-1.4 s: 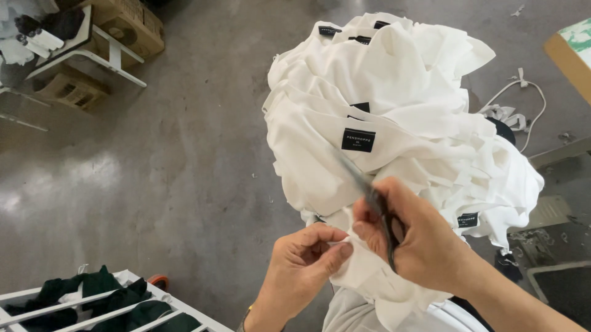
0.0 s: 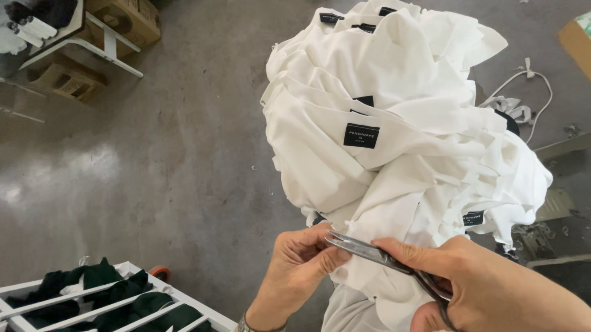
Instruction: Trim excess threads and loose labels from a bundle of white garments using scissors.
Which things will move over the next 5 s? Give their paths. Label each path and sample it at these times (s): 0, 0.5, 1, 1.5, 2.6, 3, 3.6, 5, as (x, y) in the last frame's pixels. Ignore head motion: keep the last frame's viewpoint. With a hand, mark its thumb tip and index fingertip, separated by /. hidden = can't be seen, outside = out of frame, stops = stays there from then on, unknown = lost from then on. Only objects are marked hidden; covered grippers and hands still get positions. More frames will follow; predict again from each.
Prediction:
metal scissors with black handles: (392, 262) (402, 255) (476, 213) (470, 205) (422, 242) (397, 248) (493, 203) (394, 226)
white garment with black label: (383, 231) (384, 232) (327, 199) (327, 199) (327, 199) (327, 199) hidden hidden
white garment with black label: hidden hidden (389, 236) (381, 229) (373, 242) (379, 247) (321, 164) (317, 131)
left hand: (347, 251)/(345, 258) (352, 255)/(351, 247) (286, 205)/(254, 193) (338, 265)/(344, 254) (354, 224)/(351, 220) (374, 231)/(368, 226) (243, 120)/(241, 128) (295, 201)/(287, 180)
right hand: (419, 311)/(367, 245) (395, 311)/(365, 241) (464, 238)/(456, 223) (443, 231)/(442, 207) (414, 305)/(404, 213) (408, 308)/(379, 225) (452, 239)/(460, 197) (392, 287)/(379, 202)

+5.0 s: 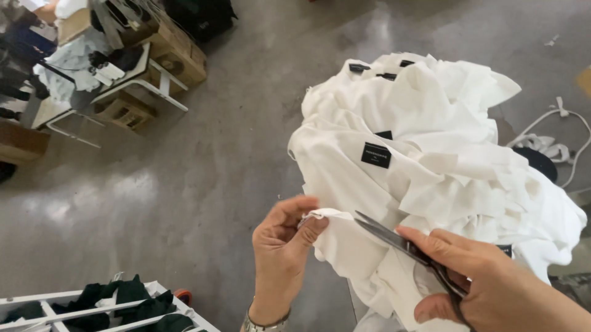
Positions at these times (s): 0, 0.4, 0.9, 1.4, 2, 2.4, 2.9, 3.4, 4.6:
metal scissors with black handles: (414, 252) (390, 246) (383, 244) (493, 210) (478, 212) (457, 256) (413, 225) (461, 208) (474, 266)
white garment with black label: (360, 244) (352, 246) (357, 245) (350, 211) (356, 200) stops
white garment with black label: hidden hidden hidden (415, 259) (413, 248) (403, 267) (410, 274) (413, 256) (424, 267)
left hand: (323, 221)/(316, 202) (330, 220)/(336, 217) (342, 227)/(345, 227) (299, 158)/(304, 153) (411, 290)/(414, 280) (369, 251)/(372, 246) (389, 286)/(381, 283) (414, 246)/(411, 223) (422, 244)/(419, 239)
right hand: (413, 310)/(399, 228) (399, 317)/(372, 222) (388, 323)/(366, 224) (460, 237)/(465, 191) (453, 238)/(453, 199) (462, 317)/(448, 235) (403, 253)/(407, 230) (433, 244)/(442, 223) outside/(447, 231)

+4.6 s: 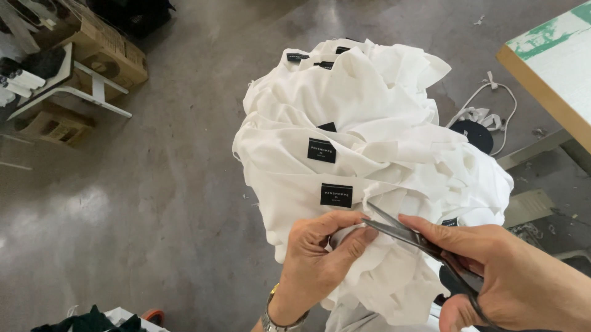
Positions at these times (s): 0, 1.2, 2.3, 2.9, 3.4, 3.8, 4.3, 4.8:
metal scissors with black handles: (425, 244) (355, 162) (374, 234) (370, 230) (437, 197) (438, 255) (406, 186) (379, 163)
white garment with black label: (379, 254) (342, 225) (329, 236) (329, 243) (301, 215) (293, 206) stops
white garment with black label: hidden hidden hidden hidden (390, 227) (385, 259) (355, 230) (353, 246)
left hand: (373, 232)/(371, 227) (364, 280)/(298, 250) (311, 206)/(311, 203) (330, 216)/(329, 213) (257, 180)/(254, 174) (380, 255)/(384, 231) (323, 232)/(316, 228) (350, 265)/(357, 224)
right hand: (431, 318)/(399, 214) (351, 201)/(346, 174) (400, 288)/(353, 213) (379, 304)/(354, 210) (422, 232)/(419, 204) (411, 255)/(393, 252) (392, 217)/(390, 207) (365, 193)/(365, 185)

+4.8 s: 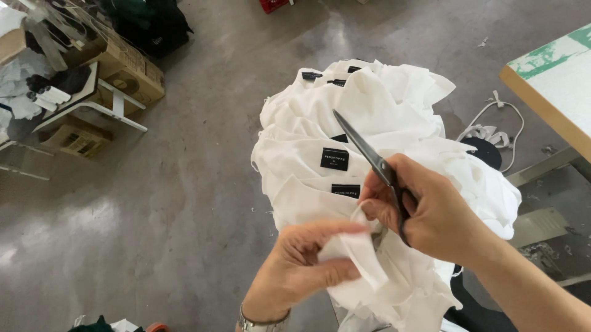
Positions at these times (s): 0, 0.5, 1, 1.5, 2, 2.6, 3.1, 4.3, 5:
metal scissors with black handles: (385, 173) (407, 165) (395, 193) (380, 199) (378, 237) (420, 206) (419, 195) (413, 269) (451, 213)
white garment with black label: (360, 254) (338, 226) (337, 227) (345, 228) (346, 242) (348, 223) (326, 209) (326, 209) hidden
white garment with black label: hidden hidden hidden hidden hidden hidden (387, 247) (387, 271) (340, 210)
left hand: (358, 270)/(365, 230) (322, 230)/(289, 223) (304, 211)/(302, 201) (326, 217)/(325, 210) (327, 217)/(329, 215) (320, 208)/(318, 207) (425, 307)/(374, 294) (368, 259)/(367, 253) (303, 173)/(291, 164)
right hand: (372, 202)/(372, 194) (385, 199)/(389, 188) (385, 220)/(381, 207) (367, 250)/(359, 194) (376, 314)/(354, 213) (410, 264)/(390, 184) (397, 223)/(393, 200) outside/(393, 243) (434, 242)/(426, 214)

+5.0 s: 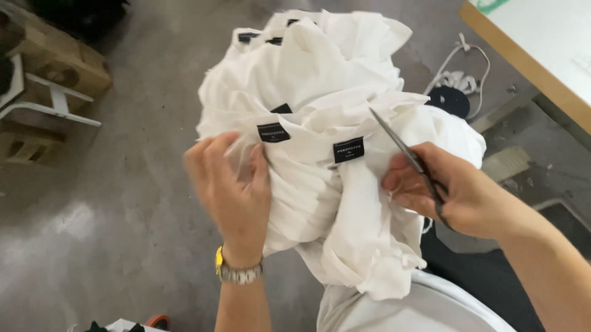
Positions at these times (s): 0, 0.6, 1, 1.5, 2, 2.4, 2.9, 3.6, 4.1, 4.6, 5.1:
metal scissors with black handles: (417, 166) (431, 159) (381, 215) (369, 219) (443, 145) (412, 205) (377, 177) (374, 181) (382, 187) (386, 200) (393, 177)
white garment with black label: (300, 180) (288, 167) (288, 167) (288, 167) hidden hidden hidden hidden hidden hidden hidden
white garment with black label: (365, 217) (346, 203) (344, 223) (345, 225) (291, 188) (283, 170) stops
white garment with black label: hidden hidden hidden hidden hidden (360, 218) (350, 227) (355, 223) (356, 227) (358, 232) (357, 227)
left hand: (255, 145)/(238, 138) (290, 234)/(288, 211) (305, 210)/(295, 184) (311, 211)/(292, 193) (227, 185)/(193, 187) (272, 217)/(255, 237) (312, 223)/(314, 226) (338, 234)/(316, 200) (352, 227)/(344, 220) (362, 235)/(354, 220) (324, 218)/(328, 225)
right hand: (402, 198)/(393, 171) (421, 203)/(404, 145) (381, 284)/(357, 186) (379, 287)/(348, 198) (414, 190)/(410, 135) (402, 223)/(396, 216) (360, 210)/(369, 202) (355, 222)/(351, 206) (355, 221)/(367, 239) (383, 236)/(378, 238) (387, 217)/(363, 204)

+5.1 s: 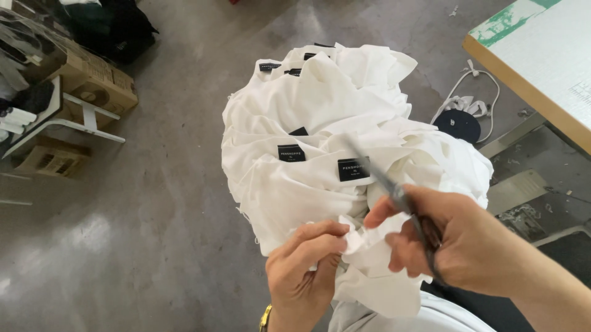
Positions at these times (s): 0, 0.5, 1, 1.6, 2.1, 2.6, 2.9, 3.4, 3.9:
metal scissors with black handles: (403, 201) (406, 208) (438, 240) (397, 256) (475, 207) (433, 252) (504, 200) (397, 238) (359, 240)
white garment with black label: (369, 249) (373, 254) (383, 245) (373, 258) (318, 199) (319, 181) stops
white garment with black label: hidden hidden hidden hidden (385, 241) (385, 260) (342, 252) (319, 228) (326, 248)
left hand: (338, 240)/(342, 246) (346, 248)/(356, 250) (347, 238)/(351, 233) (356, 246)/(356, 248) (248, 149)/(253, 147) (446, 328)/(402, 309) (317, 288)/(311, 236) (290, 210)/(286, 203) (309, 226)/(305, 224)
right hand: (398, 240)/(374, 227) (398, 244)/(395, 250) (435, 326)/(410, 202) (417, 317)/(368, 242) (448, 244)/(448, 212) (412, 283)/(427, 272) (444, 264)/(449, 229) (390, 306)/(376, 211) (380, 301)/(339, 218)

